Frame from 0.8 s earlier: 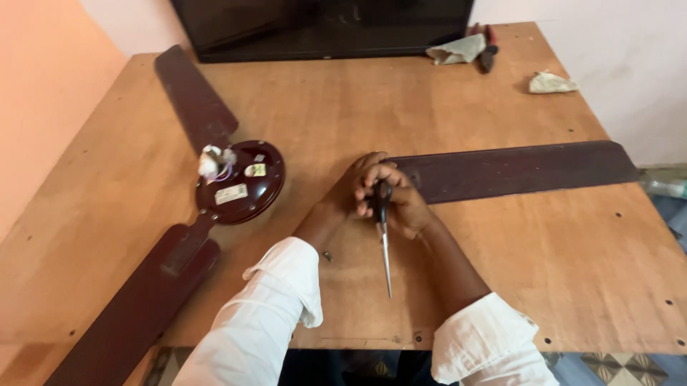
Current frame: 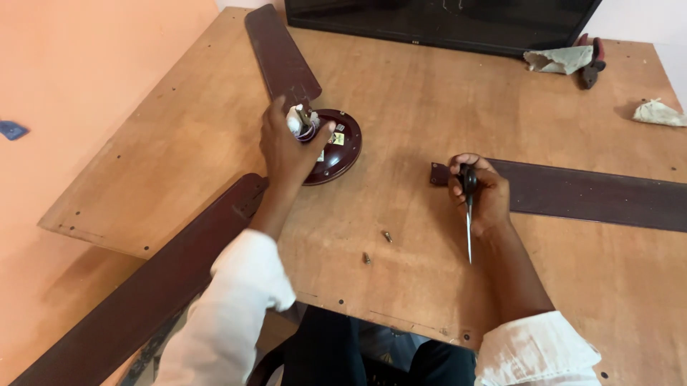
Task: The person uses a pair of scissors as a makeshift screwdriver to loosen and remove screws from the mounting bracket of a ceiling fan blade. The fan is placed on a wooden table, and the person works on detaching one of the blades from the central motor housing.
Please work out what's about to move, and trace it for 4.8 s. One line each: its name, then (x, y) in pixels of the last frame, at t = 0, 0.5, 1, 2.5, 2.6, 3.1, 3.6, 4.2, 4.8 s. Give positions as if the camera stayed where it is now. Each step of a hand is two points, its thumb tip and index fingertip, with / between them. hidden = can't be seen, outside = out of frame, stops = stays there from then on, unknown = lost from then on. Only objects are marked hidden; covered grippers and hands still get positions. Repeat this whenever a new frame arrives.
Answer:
maroon ceiling fan with two attached blades: (322, 147) (326, 155) (318, 189) (289, 242) (290, 241) (307, 206) (327, 166) (329, 156) (328, 156)
black-handled scissors: (468, 206) (466, 210) (467, 208) (436, 196) (419, 207) (427, 198) (438, 189) stops
left hand: (330, 125)/(285, 100) (326, 128)/(311, 120) (316, 163)/(303, 155) (300, 231)/(264, 194) (304, 231)/(268, 196) (313, 191)/(295, 159) (332, 153)/(322, 129) (333, 146)/(328, 118) (333, 146)/(326, 116)
right hand: (474, 172)/(463, 159) (469, 163)/(451, 165) (468, 160)/(451, 164) (409, 194)/(416, 175) (401, 207)/(409, 188) (413, 193)/(420, 182) (422, 184)/(432, 173) (421, 182)/(430, 173) (419, 179)/(430, 168)

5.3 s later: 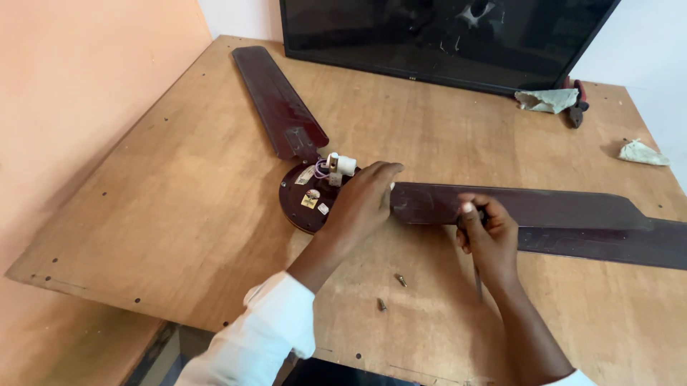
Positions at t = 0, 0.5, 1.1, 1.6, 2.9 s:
black-handled scissors: (473, 241) (461, 230) (448, 238) (394, 162) (389, 152)
left hand: (387, 192)/(398, 169) (378, 205)/(405, 184) (372, 207)/(396, 182) (368, 189)/(391, 166) (387, 179)/(389, 163)
right hand: (464, 207)/(461, 199) (471, 203)/(483, 193) (458, 206)/(468, 202) (408, 142)/(416, 125) (395, 132)/(397, 122)

